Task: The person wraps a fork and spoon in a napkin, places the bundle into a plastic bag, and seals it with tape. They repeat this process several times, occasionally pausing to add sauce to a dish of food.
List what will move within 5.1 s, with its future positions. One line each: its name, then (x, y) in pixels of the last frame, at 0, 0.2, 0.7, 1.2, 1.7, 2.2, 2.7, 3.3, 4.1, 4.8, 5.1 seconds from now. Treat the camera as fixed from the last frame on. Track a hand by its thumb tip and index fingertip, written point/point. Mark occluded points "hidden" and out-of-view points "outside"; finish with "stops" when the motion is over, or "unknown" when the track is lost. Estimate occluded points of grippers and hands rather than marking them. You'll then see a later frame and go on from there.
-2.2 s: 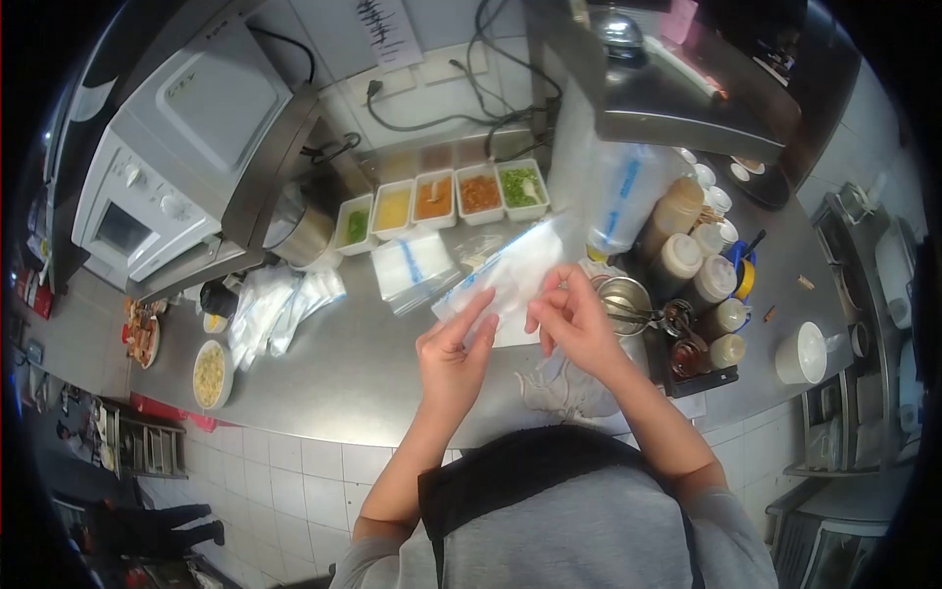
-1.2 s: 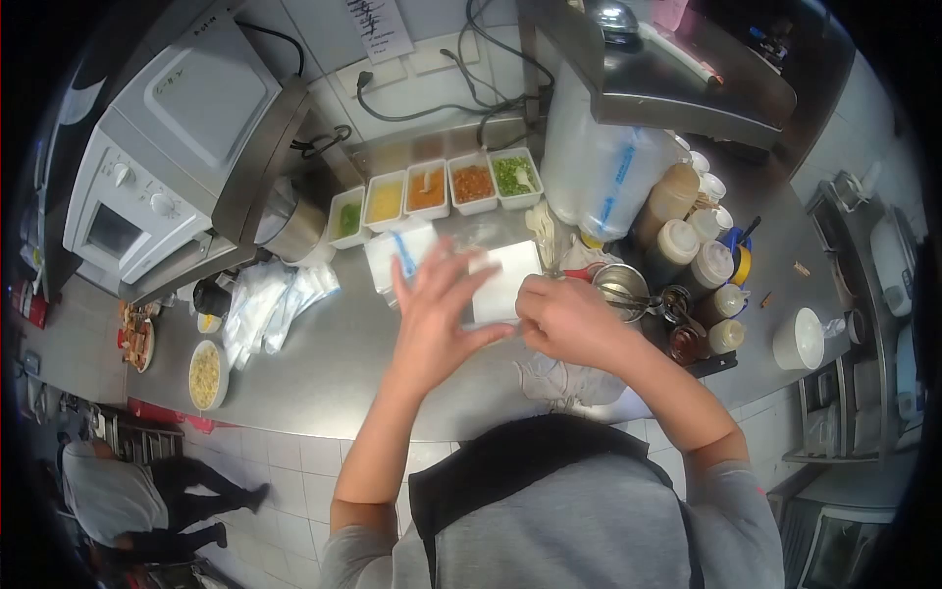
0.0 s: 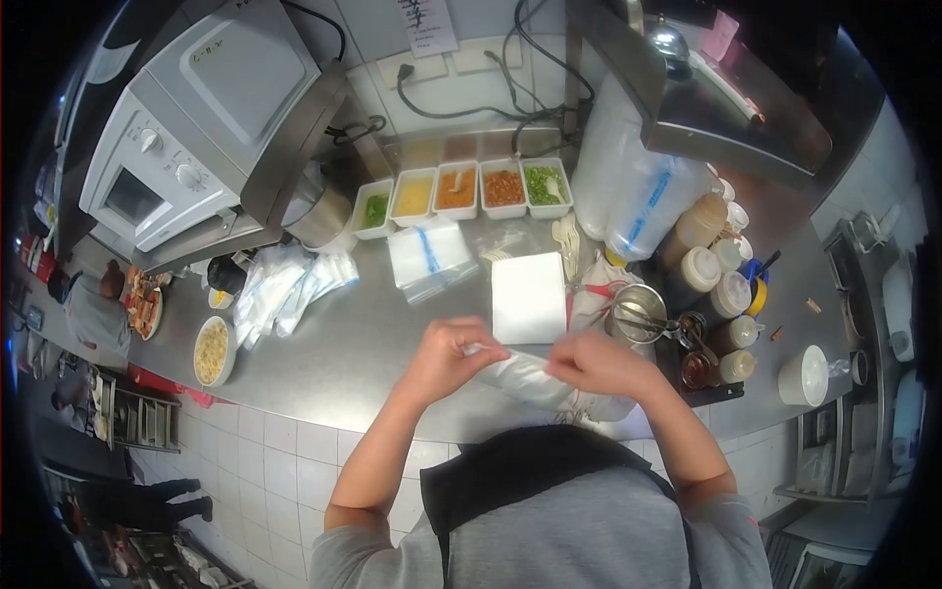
clear plastic bag packed with wrapped cutlery: (521, 377) (464, 331) (313, 276) (325, 275) stops
stack of white napkins: (528, 297) (528, 297) (528, 297) (528, 297) (515, 303) (387, 333) (375, 341) stops
cream disposable fork: hidden hidden hidden hidden hidden (515, 281) (521, 278) (528, 356) (480, 373) (463, 374) (412, 371)
cream disposable spoon: hidden hidden hidden hidden hidden hidden hidden hidden (573, 291) (457, 353) (404, 365)
left hand: (499, 350)/(495, 347) (442, 330)/(444, 325) (310, 292)/(304, 283) (422, 305)/(416, 285) (498, 297)/(482, 284) (376, 329)/(347, 310) (492, 336)/(490, 309) (501, 318)/(520, 319) (439, 326)/(459, 318) (407, 324)/(431, 306) (350, 330)/(372, 311)
right hand: (558, 367)/(559, 364) (583, 390)/(590, 387) (576, 408)/(581, 405) (596, 391)/(599, 381) (548, 324)/(560, 298) (547, 302)/(550, 296) (541, 304)/(548, 296) (569, 373)/(577, 374) (589, 302)/(593, 302) (482, 384)/(483, 373) (434, 379)/(436, 377)

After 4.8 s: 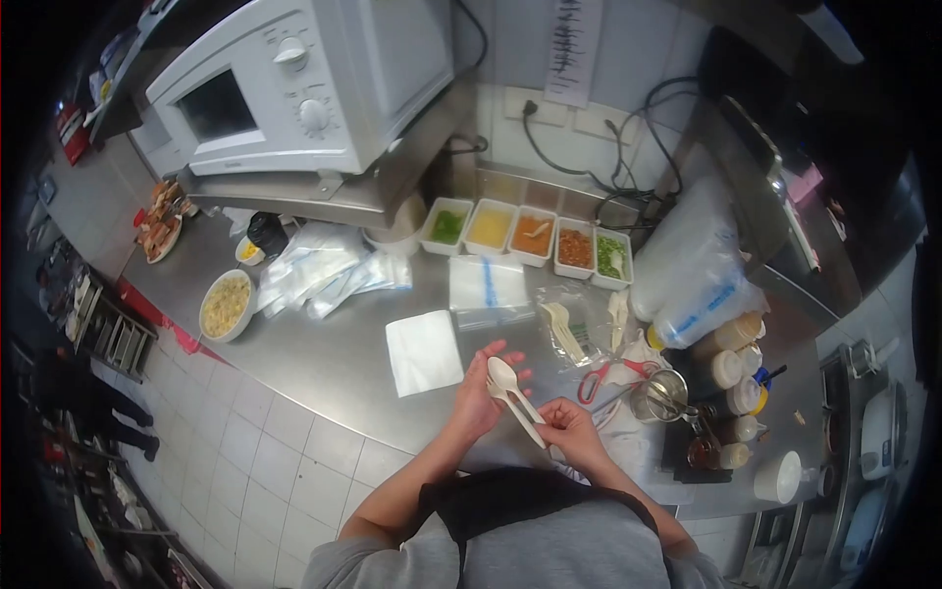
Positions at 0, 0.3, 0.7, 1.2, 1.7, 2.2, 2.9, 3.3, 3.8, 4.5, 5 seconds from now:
cream disposable fork: (517, 414) (465, 398) (422, 376) (423, 329) (429, 365) (420, 355) hidden hidden hidden hidden hidden
cream disposable spoon: (518, 393) (461, 391) (420, 372) (423, 326) (428, 362) (419, 354) hidden hidden hidden hidden hidden
single white napkin: hidden hidden hidden (415, 348) (418, 362) (419, 364) (430, 341) (423, 330) (414, 351) (400, 348) (490, 405)
left hand: (479, 354)/(502, 342) (415, 342)/(440, 329) (398, 334)/(411, 332) (425, 380)/(424, 361) (401, 389)/(406, 378) (404, 389)/(409, 382) (426, 329)/(432, 323) (373, 333)/(384, 310) (398, 358)/(402, 354) (400, 356)/(407, 348) (459, 361)/(465, 357)
right hand: (534, 427)/(536, 418) (485, 411)/(487, 410) (424, 391)/(423, 385) (436, 341)/(436, 334) (432, 374)/(433, 365) (429, 366)/(430, 358) (424, 368)/(414, 350) (440, 344)/(432, 320) (429, 356)/(429, 339) (417, 363)/(406, 354) (512, 420)/(489, 415)

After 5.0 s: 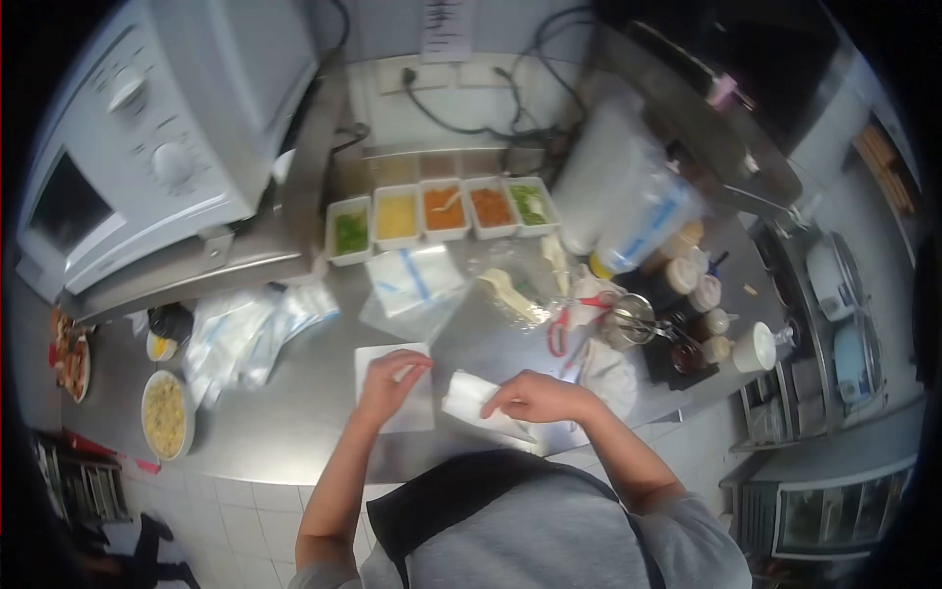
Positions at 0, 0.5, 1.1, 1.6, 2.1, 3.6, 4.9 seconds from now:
stack of white napkins: (395, 389) (395, 389) (395, 389) (401, 386) (343, 334) stops
single white napkin: (486, 405) (647, 388) (588, 310) (535, 336) (530, 331) (537, 318) (494, 354)
clear plastic bag with blue strip: (415, 303) (415, 303) (510, 371) (488, 361) (475, 327) (439, 336) (470, 352)
left hand: (430, 373)/(434, 366) (591, 396)/(595, 382) (501, 338)/(486, 358) (381, 377)/(360, 377) (447, 338)/(431, 345) (465, 370)/(464, 366) (463, 373)/(435, 341)
right hand: (514, 409)/(489, 415) (668, 402)/(652, 401) (593, 354)/(585, 333) (543, 353)/(538, 350) (527, 330)/(519, 337) (534, 340)/(529, 327) (513, 370)/(473, 337)

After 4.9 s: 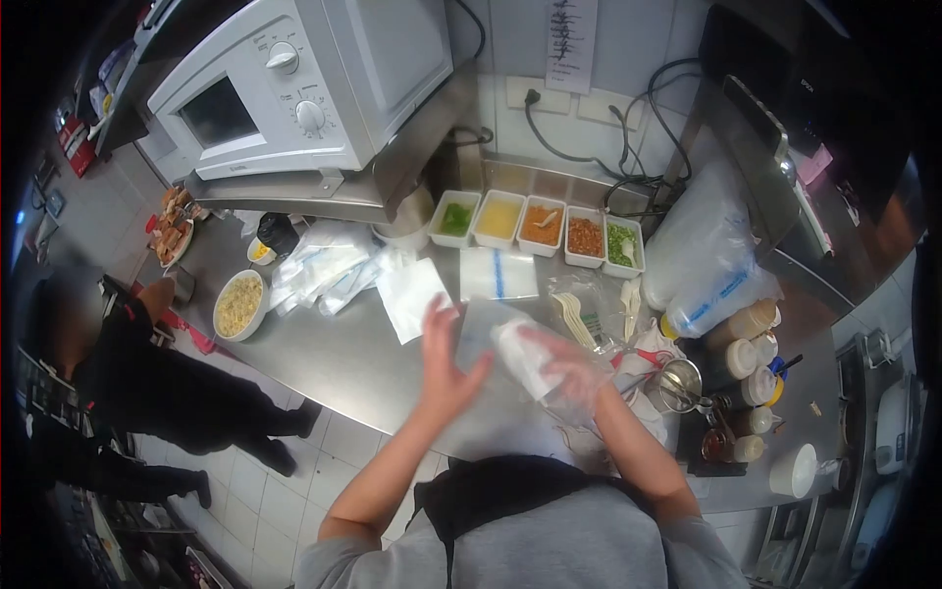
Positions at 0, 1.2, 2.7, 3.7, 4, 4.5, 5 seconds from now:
single white napkin: (527, 358) (436, 383) (416, 406) stops
clear plastic bag with blue strip: (518, 358) (463, 382) (459, 391) stops
left hand: (487, 356)/(471, 317) (418, 343)/(431, 347) (476, 382)/(456, 348) (482, 382)/(469, 352) stops
right hand: (538, 379)/(516, 337) (485, 394)/(475, 391) (472, 389)/(480, 344) (532, 399)/(541, 399) (529, 398)/(535, 397) (528, 419)/(526, 409) (530, 411)/(527, 396)

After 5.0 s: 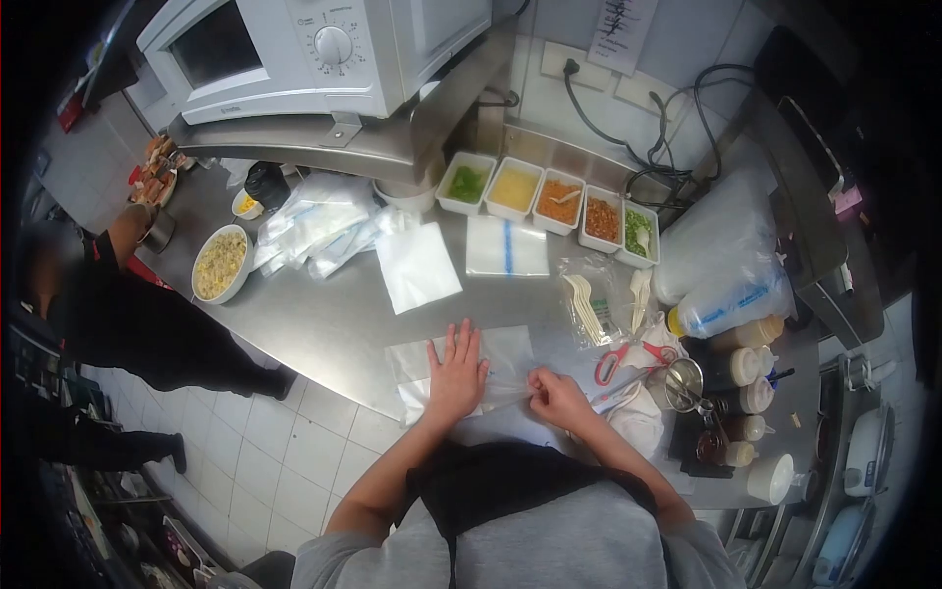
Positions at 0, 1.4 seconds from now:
right hand: (536, 399)/(534, 383) (519, 369)/(545, 322)

